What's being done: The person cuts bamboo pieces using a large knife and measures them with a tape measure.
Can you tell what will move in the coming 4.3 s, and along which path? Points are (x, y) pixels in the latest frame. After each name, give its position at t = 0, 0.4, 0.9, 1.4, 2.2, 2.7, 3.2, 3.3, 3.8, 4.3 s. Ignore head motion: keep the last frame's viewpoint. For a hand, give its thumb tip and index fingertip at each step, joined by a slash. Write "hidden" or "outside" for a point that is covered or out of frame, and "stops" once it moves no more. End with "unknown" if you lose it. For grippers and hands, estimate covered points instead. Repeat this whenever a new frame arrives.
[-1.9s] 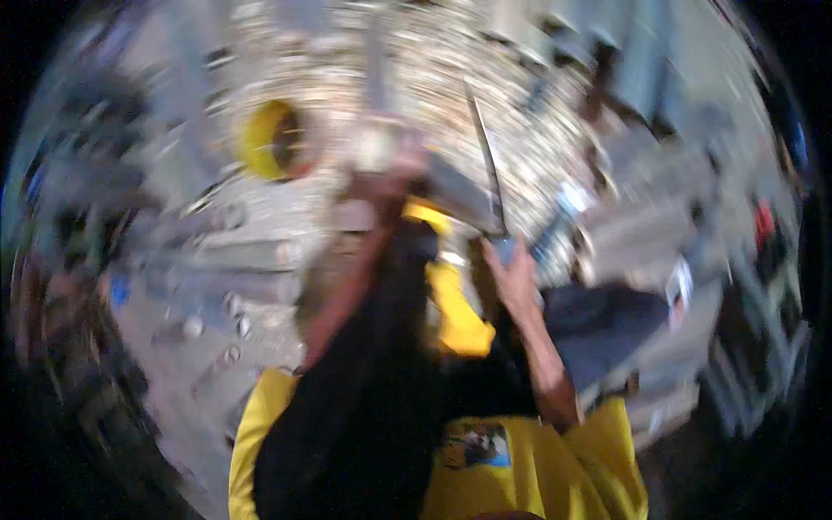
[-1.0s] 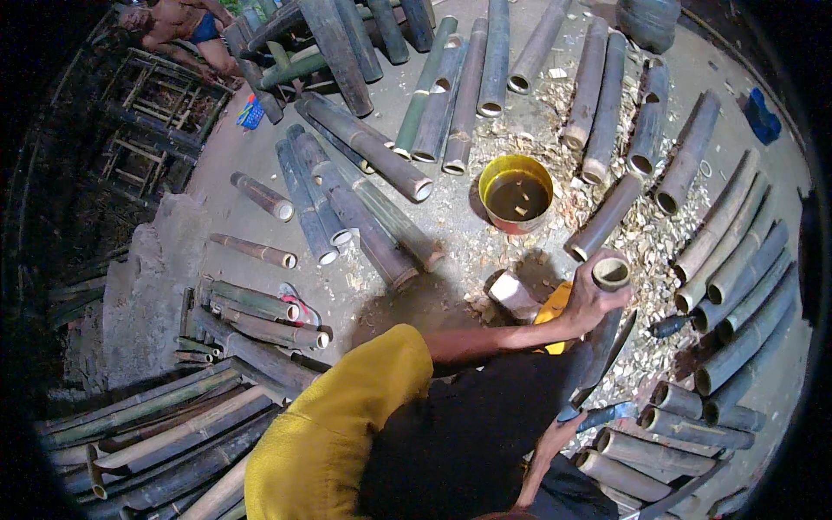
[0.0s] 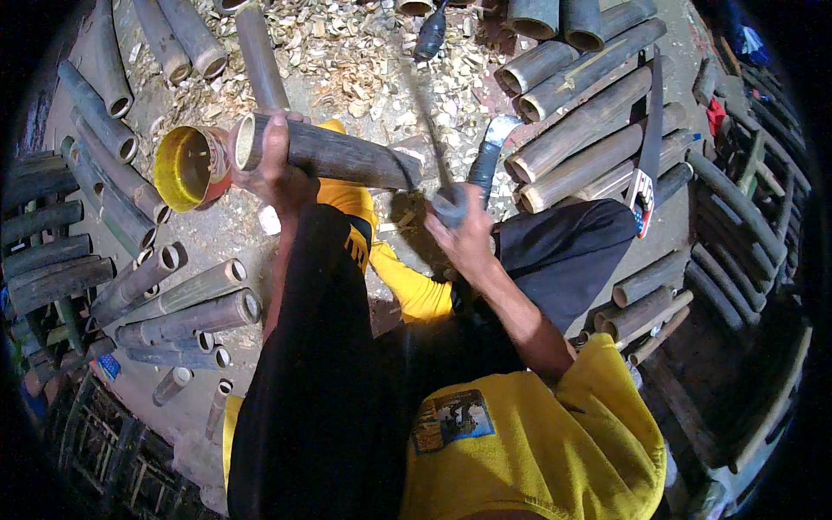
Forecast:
short dark bamboo piece: (331, 155) (329, 162) (333, 162) (324, 157) (330, 162) (317, 159) (314, 162) (318, 158) stops
large knife with blue handle: (434, 140) (450, 119) (433, 192) (425, 165) (439, 171) (481, 114) (436, 135) (397, 129) (410, 132) (424, 117)
left hand: (274, 123)/(275, 116) (273, 145)/(266, 121) (284, 142)/(273, 112) (257, 139)/(257, 122) (289, 151)/(274, 116) (244, 145)/(247, 125) (248, 154)/(251, 134) (264, 146)/(261, 125) (269, 143)/(262, 119) (279, 169)/(270, 120)

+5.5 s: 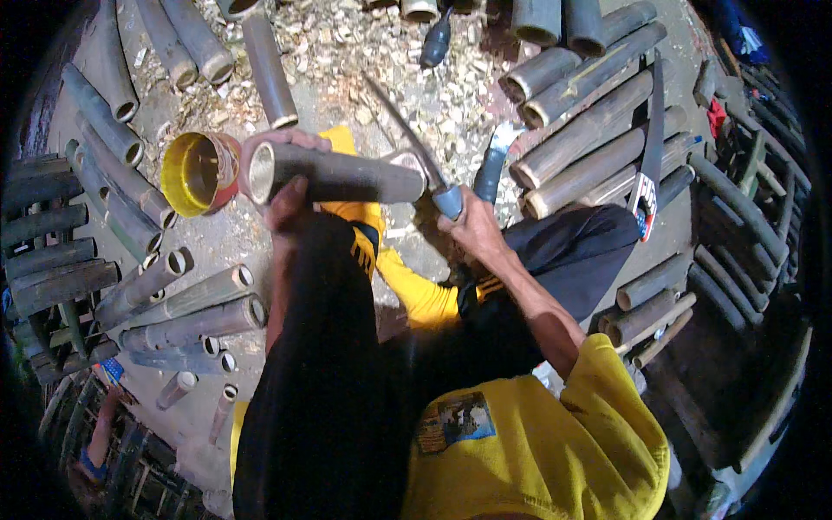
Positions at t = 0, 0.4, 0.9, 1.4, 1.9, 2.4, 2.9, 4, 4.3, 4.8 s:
short dark bamboo piece: (338, 175) (330, 157) (327, 172) (321, 183) (334, 170) (335, 172) (331, 164) (336, 173) (334, 186) (364, 124)
large knife with blue handle: (415, 146) (410, 146) (418, 142) (442, 127) (415, 143) (421, 131) (445, 118) (416, 148) (430, 198) (423, 149)
left hand: (300, 182)/(287, 135) (285, 142)/(274, 106) (274, 155)/(265, 137) (300, 184)/(277, 155) (281, 163)/(260, 131) (289, 179)/(282, 131) (272, 138)/(256, 122) (289, 161)/(259, 136) (290, 189)/(263, 156) (379, 139)/(331, 111)
right hand: (438, 217)/(455, 198) (438, 220)/(451, 195) (438, 224)/(451, 202) (448, 208)/(464, 173) (433, 214)/(448, 193) (443, 217)/(455, 191) (449, 225)/(466, 202) (432, 221)/(444, 198) (434, 226)/(447, 202) (428, 230)/(435, 209)

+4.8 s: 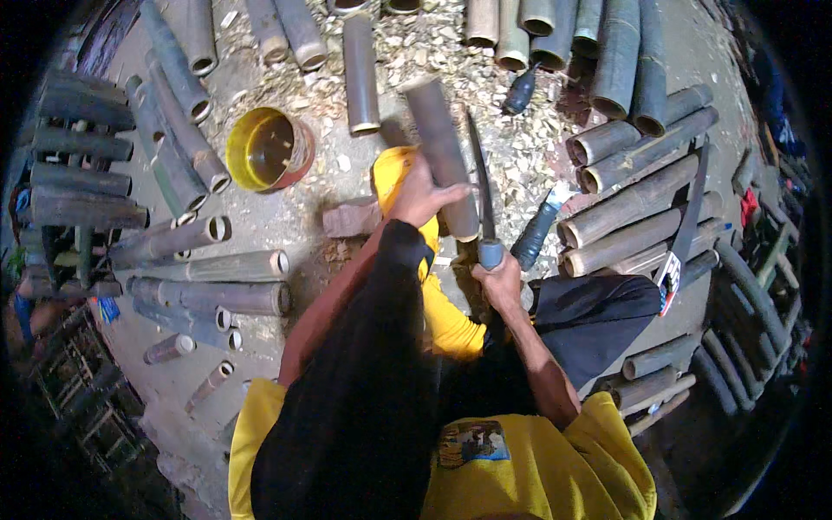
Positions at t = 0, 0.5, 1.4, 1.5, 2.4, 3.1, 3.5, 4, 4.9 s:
short dark bamboo piece: (442, 153) (373, 93) (431, 182) (429, 181) (433, 185) (425, 183) (429, 185) (427, 188) (423, 182)
large knife with blue handle: (484, 188) (547, 181) (484, 188) (498, 179) (504, 189) (501, 175) (499, 176) (520, 170) (523, 178)
left hand: (452, 171)/(413, 132) (329, 124)/(296, 95) (400, 145)/(364, 120) (398, 145)/(362, 122) (413, 166)/(386, 118) (379, 143)/(363, 122) (391, 154)/(373, 125) (388, 169)/(374, 127) (384, 137)/(363, 121)
right hand: (472, 265)/(482, 247) (501, 268)/(524, 248) (482, 255)/(500, 247) (486, 265)/(503, 254) (481, 257)/(499, 250) (487, 248)/(504, 246) (486, 250)/(501, 246) (493, 256)/(502, 243) (498, 268)/(507, 258)

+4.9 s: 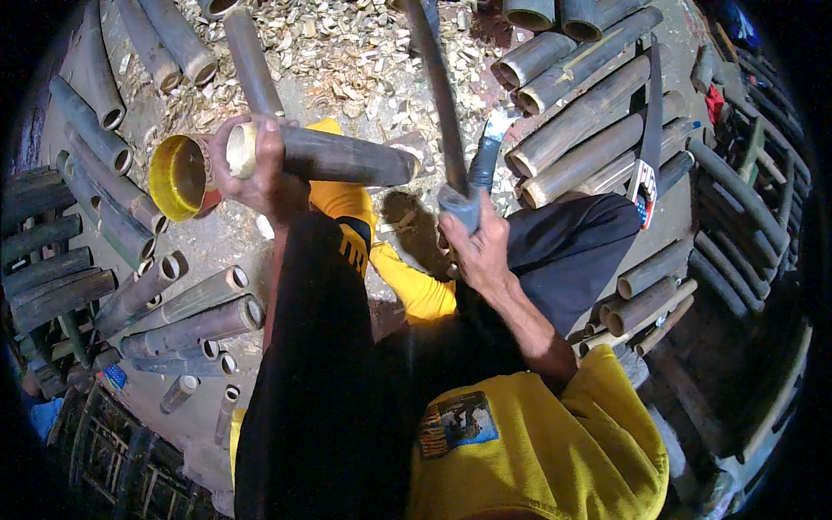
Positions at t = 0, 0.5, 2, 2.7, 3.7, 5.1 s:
large knife with blue handle: (446, 117) (453, 114) (411, 136) (434, 102) (444, 107) (400, 137)
left hand: (265, 126)/(244, 117) (267, 134)/(250, 112) (281, 146)/(260, 119) (259, 142)/(238, 128) (252, 153)/(228, 134) (250, 169)/(230, 139)
right hand: (441, 222)/(452, 208) (438, 216)/(448, 196) (428, 198)/(445, 191) (441, 210)/(457, 194) (438, 212)/(459, 194) (427, 202)/(446, 194)

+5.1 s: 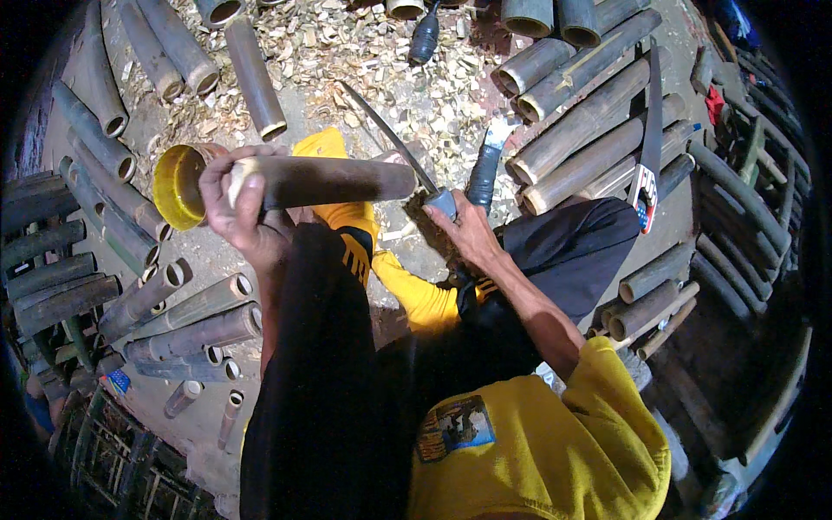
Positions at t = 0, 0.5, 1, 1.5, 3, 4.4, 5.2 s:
short dark bamboo piece: (324, 181) (330, 198) (258, 160) (251, 133) (421, 123) (376, 87) outside
large knife with blue handle: (400, 147) (399, 147) (604, 68) (583, 119) (577, 125) stops
wooden chopping block: (397, 159) (397, 159) (397, 159) (397, 159) (311, 214) (331, 200) (341, 198)
left hand: (253, 182)/(233, 152) (256, 227)/(252, 189) (259, 186)/(270, 175) (293, 165)/(304, 158) (284, 271)/(270, 252) (273, 238)/(266, 220) (254, 274)/(248, 266)
right hand: (429, 210)/(447, 202) (425, 210)/(445, 205) (580, 139)/(603, 141) (553, 176)/(574, 172) (411, 174)/(421, 147) (359, 145)/(381, 104) (311, 157)/(294, 116)

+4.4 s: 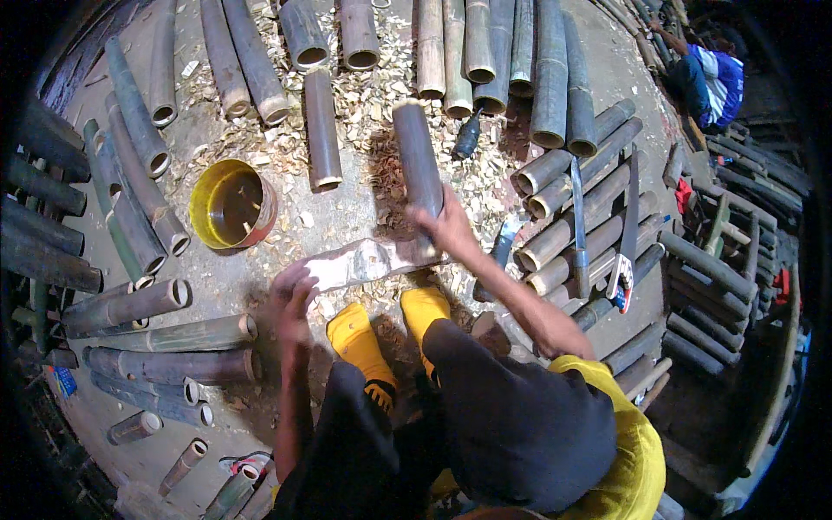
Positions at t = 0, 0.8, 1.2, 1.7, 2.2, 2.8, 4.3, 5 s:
short dark bamboo piece: (419, 172) (395, 42) stops
wooden chopping block: (364, 263) (373, 263) (373, 263) (354, 261) (344, 229) (345, 229) (339, 254) (339, 254)
short brown bamboo piece: (322, 130) (322, 130) (325, 108) (346, 142) stops
long green bamboo pole: (169, 338) (169, 338) (169, 338) (169, 338) (169, 338) (169, 338) (182, 384) (224, 368)
long brown bamboo pole: (127, 307) (127, 307) (127, 307) (127, 307) (127, 307) (133, 312) (150, 310) (150, 310)
left hand: (309, 283)/(300, 265) (271, 316)/(265, 308) (273, 330)/(269, 322) (233, 337)/(226, 330) (213, 352)/(189, 374) (177, 282)/(178, 286) (340, 326)/(318, 297) (219, 339)/(228, 326)
right hand: (408, 216)/(426, 186) (362, 216)/(354, 176) (347, 158)/(345, 134) (422, 268)/(391, 227) (406, 238)/(376, 196) (405, 241)/(377, 200) (339, 271)/(326, 291) (414, 345)/(399, 310)

